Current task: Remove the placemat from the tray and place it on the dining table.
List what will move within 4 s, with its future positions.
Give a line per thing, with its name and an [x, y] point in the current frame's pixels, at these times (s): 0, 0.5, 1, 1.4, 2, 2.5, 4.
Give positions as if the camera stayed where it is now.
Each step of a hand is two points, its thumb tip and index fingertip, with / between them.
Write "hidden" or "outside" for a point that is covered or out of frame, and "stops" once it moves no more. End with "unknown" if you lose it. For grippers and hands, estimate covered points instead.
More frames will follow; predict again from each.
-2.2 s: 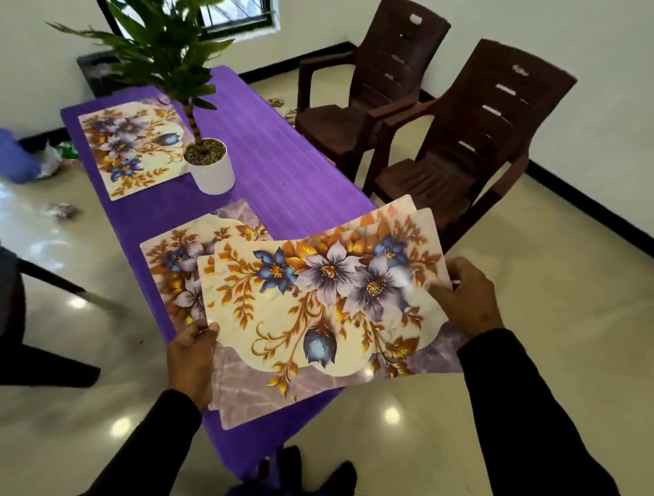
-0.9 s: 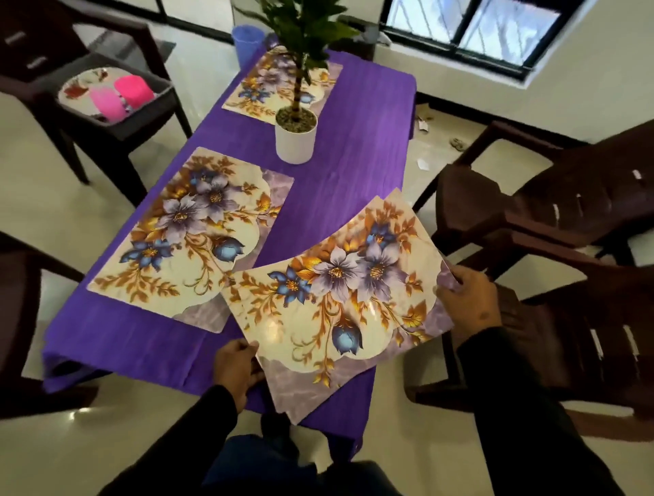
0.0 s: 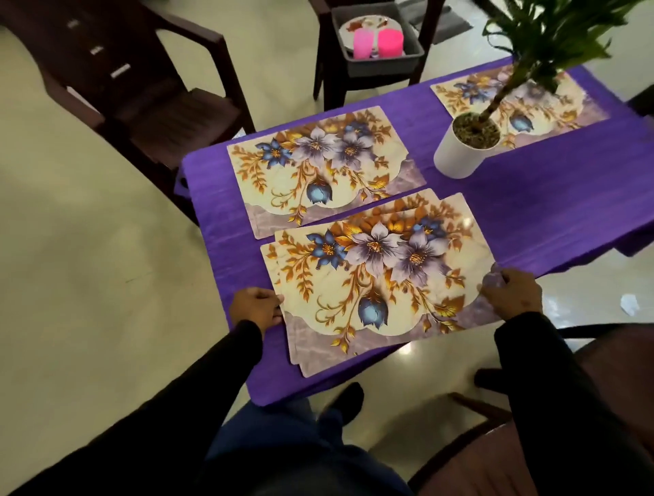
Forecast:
floral placemat: [380, 280] [379, 275] [376, 271] [380, 272] [381, 272] [382, 271] [453, 250]
floral placemat: [366, 276] [371, 278] [366, 279] [359, 280] [359, 280] [363, 280] [319, 300]
left hand: [282, 295]/[276, 298] [281, 293]/[275, 298] [274, 292]/[274, 298] [274, 293]/[273, 298] [274, 297]/[271, 297] [280, 296]/[273, 296] [351, 271]/[346, 267]
right hand: [485, 281]/[491, 280] [483, 272]/[495, 266] [468, 266]/[478, 268] [473, 266]/[483, 270] [470, 271]/[480, 273] [469, 262]/[476, 265] [548, 236]/[534, 241]

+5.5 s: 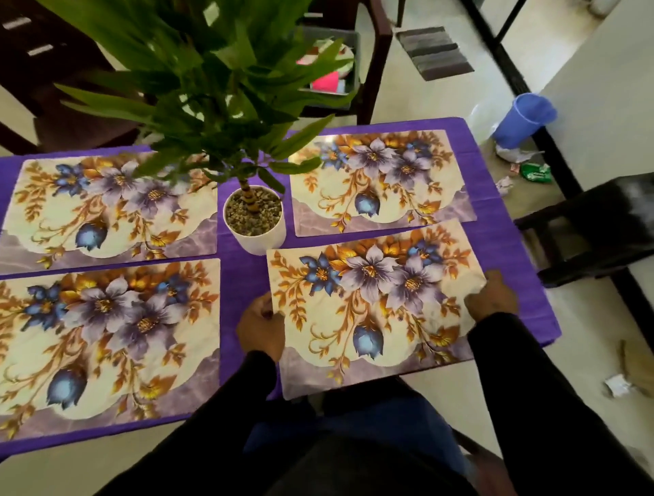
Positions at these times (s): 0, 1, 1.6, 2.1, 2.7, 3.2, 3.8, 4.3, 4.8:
floral placemat: [376, 307] [394, 297] stops
left hand: [281, 306]/[280, 295] [309, 288]/[297, 283] [311, 288]/[301, 285] [327, 292]/[300, 285] [379, 380]/[344, 314] [378, 365]/[345, 319] [388, 286]/[349, 264] [348, 224]/[315, 206] [347, 223]/[314, 206]
right hand: [470, 299]/[484, 284] [494, 294]/[501, 283] [492, 288]/[493, 262] [489, 290]/[492, 264] [471, 361]/[446, 293] [468, 347]/[446, 293] [454, 269]/[461, 232] [439, 221]/[455, 200] [433, 214]/[448, 190]

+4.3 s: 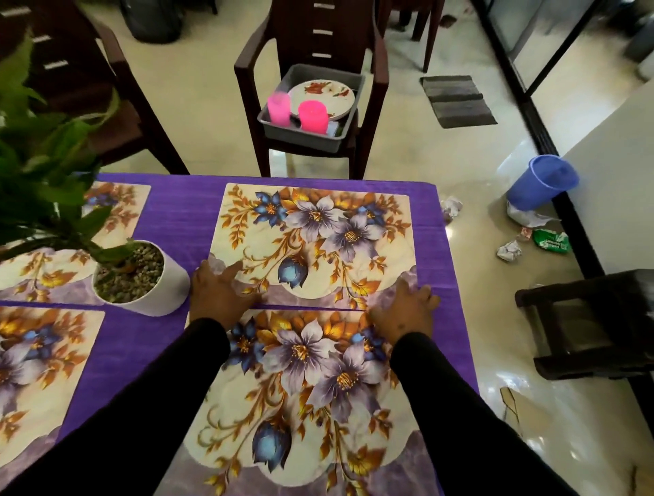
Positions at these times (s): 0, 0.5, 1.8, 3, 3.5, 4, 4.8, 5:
left hand: [265, 291]/[237, 262] [266, 288]/[237, 262] [267, 286]/[239, 260] [266, 286]/[237, 259] [263, 286]/[234, 265] [260, 286]/[233, 261] [273, 337]/[231, 305] [273, 338]/[230, 305]
right hand: [374, 305]/[402, 280] [370, 294]/[395, 267] [372, 294]/[391, 272] [368, 294]/[389, 271] [372, 291]/[387, 271] [367, 291]/[386, 271] [351, 331]/[403, 292] [358, 333]/[421, 310]

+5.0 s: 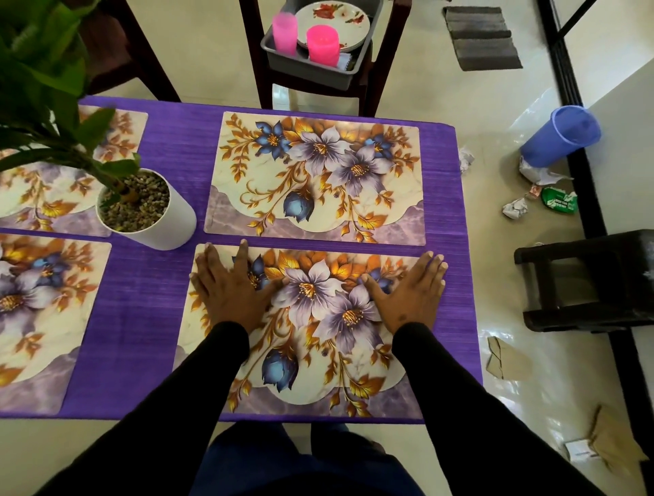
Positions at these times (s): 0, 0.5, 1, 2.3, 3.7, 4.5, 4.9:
floral placemat: [22, 319] [22, 319] [22, 319] outside outside outside [7, 310]
left hand: [282, 276]/[239, 244] [280, 273]/[236, 237] [85, 301]/[57, 282] outside outside outside outside
right hand: [367, 274]/[430, 255] [363, 276]/[411, 253] [142, 343]/[173, 325] [81, 292]/[103, 241] [74, 264]/[110, 222] [79, 268]/[109, 221] [73, 268]/[108, 221]

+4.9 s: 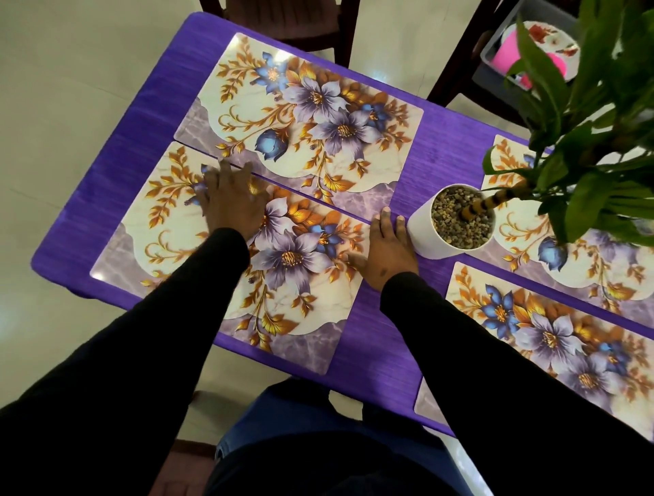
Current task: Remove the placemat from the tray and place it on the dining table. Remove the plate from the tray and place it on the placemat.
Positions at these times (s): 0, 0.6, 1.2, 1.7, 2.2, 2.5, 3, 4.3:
left hand: [265, 189]/[247, 168] [405, 312]/[395, 278] [563, 378]/[536, 330] [649, 420]/[630, 372] outside outside outside outside
right hand: [345, 249]/[377, 212] [418, 306]/[427, 286] [641, 395]/[644, 365] outside outside outside outside outside

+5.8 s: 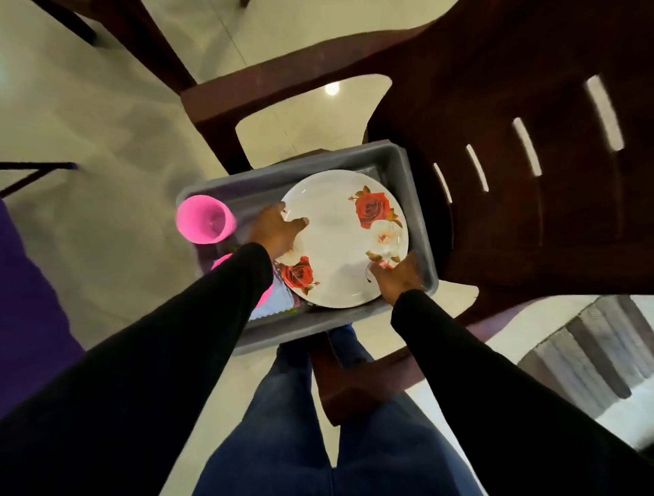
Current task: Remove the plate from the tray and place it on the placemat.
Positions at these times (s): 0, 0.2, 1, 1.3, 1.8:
white plate with rose print: [340, 238] [340, 239] [343, 239] [342, 234] [315, 233]
left hand: [306, 219]/[291, 208] [306, 213]/[292, 208] [289, 199]/[293, 198] [273, 195]/[265, 189] [167, 236]/[165, 227]
right hand: [366, 260]/[408, 254] [374, 262]/[410, 258] [387, 270]/[406, 263] [405, 267]/[419, 250] [451, 180]/[459, 180]

